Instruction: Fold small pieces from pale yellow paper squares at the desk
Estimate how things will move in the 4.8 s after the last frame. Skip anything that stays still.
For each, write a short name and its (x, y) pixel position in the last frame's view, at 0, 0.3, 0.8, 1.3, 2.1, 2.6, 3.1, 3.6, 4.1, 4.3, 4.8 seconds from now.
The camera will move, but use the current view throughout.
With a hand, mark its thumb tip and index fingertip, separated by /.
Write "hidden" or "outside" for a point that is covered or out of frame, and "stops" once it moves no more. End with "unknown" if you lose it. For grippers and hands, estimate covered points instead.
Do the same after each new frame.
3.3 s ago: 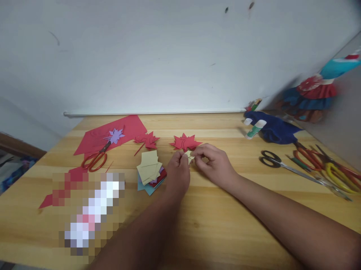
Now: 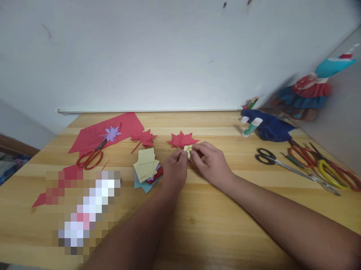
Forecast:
small folded pale yellow paper: (188, 151) (189, 150) (187, 151) (189, 158) (190, 154) (187, 153) (185, 150) (187, 149) (187, 150) stops
left hand: (185, 152)/(189, 161) (186, 152)/(190, 160) (188, 152)/(188, 150) (186, 154)/(185, 151) (187, 153)/(184, 151) (184, 151)/(180, 148) (183, 150)/(180, 150) (184, 151)/(182, 150) (190, 155)/(188, 153) (190, 154)/(188, 153) (187, 153)/(186, 149)
right hand: (193, 152)/(189, 150) (193, 151)/(191, 152) (193, 154)/(191, 156) (192, 154)/(190, 156) (192, 149)/(192, 150) (193, 152)/(191, 152) (190, 152)/(189, 152) (188, 152)/(191, 150) (189, 153)/(192, 154) (189, 153)/(192, 154) (189, 153)/(194, 159)

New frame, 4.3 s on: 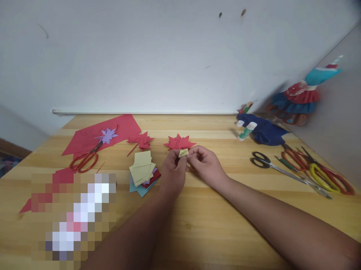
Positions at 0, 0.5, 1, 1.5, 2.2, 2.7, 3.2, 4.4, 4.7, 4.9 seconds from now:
right hand: (185, 156)/(189, 157) (186, 156)/(190, 162) (188, 156)/(189, 149) (188, 157)/(183, 154) (188, 156)/(187, 158) (188, 158)/(184, 158) (188, 156)/(186, 157) (186, 159)/(184, 163) stops

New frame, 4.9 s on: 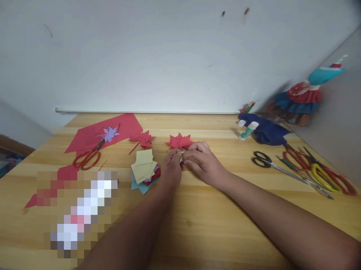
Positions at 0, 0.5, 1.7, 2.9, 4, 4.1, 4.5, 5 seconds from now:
small folded pale yellow paper: (182, 157) (184, 156) (184, 156) (184, 151) (182, 156) (183, 156) (184, 156) (188, 153)
left hand: (182, 152)/(183, 158) (182, 152)/(185, 157) (186, 151)/(191, 154) (188, 156)/(181, 142) (179, 154)/(181, 153) (180, 154)/(182, 153) (181, 154)/(182, 151) (188, 156)/(185, 152)
right hand: (186, 160)/(184, 163) (187, 158)/(188, 156) (190, 156)/(189, 158) (187, 155)/(190, 155) (190, 157)/(188, 157) (190, 157)/(187, 157) (189, 157)/(187, 155) (190, 153)/(191, 149)

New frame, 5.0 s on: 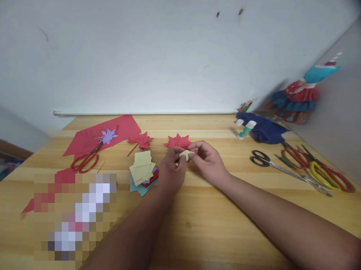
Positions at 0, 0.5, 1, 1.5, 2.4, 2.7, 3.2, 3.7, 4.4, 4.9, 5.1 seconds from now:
left hand: (187, 157)/(184, 152) (183, 153)/(182, 155) (189, 153)/(185, 156) (188, 151)/(185, 154) (187, 152)/(178, 148) (186, 154)/(178, 150) (186, 154)/(180, 151) (189, 156)/(180, 149) (188, 152)/(185, 155) (183, 151)/(183, 156) (182, 151)/(182, 157)
right hand: (188, 154)/(190, 149) (189, 152)/(188, 151) (187, 153)/(188, 150) (190, 154)/(188, 154) (186, 155)/(187, 149) (187, 155)/(187, 150) (186, 156)/(184, 152) (192, 151)/(190, 146) (192, 152)/(189, 149) (187, 158)/(179, 152) (186, 159)/(179, 153)

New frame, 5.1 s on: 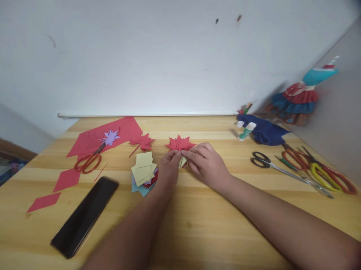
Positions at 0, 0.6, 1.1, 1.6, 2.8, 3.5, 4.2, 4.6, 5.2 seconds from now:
left hand: (183, 152)/(183, 158) (188, 154)/(186, 159) (187, 153)/(185, 157) (187, 154)/(186, 158) (187, 152)/(187, 159) (186, 153)/(188, 155) (187, 152)/(186, 156) (184, 152)/(180, 150) (181, 153)/(180, 156)
right hand: (187, 160)/(180, 154) (189, 156)/(187, 158) (188, 156)/(185, 152) (190, 155)/(187, 154) (190, 155)/(189, 157) (190, 156)/(185, 156) stops

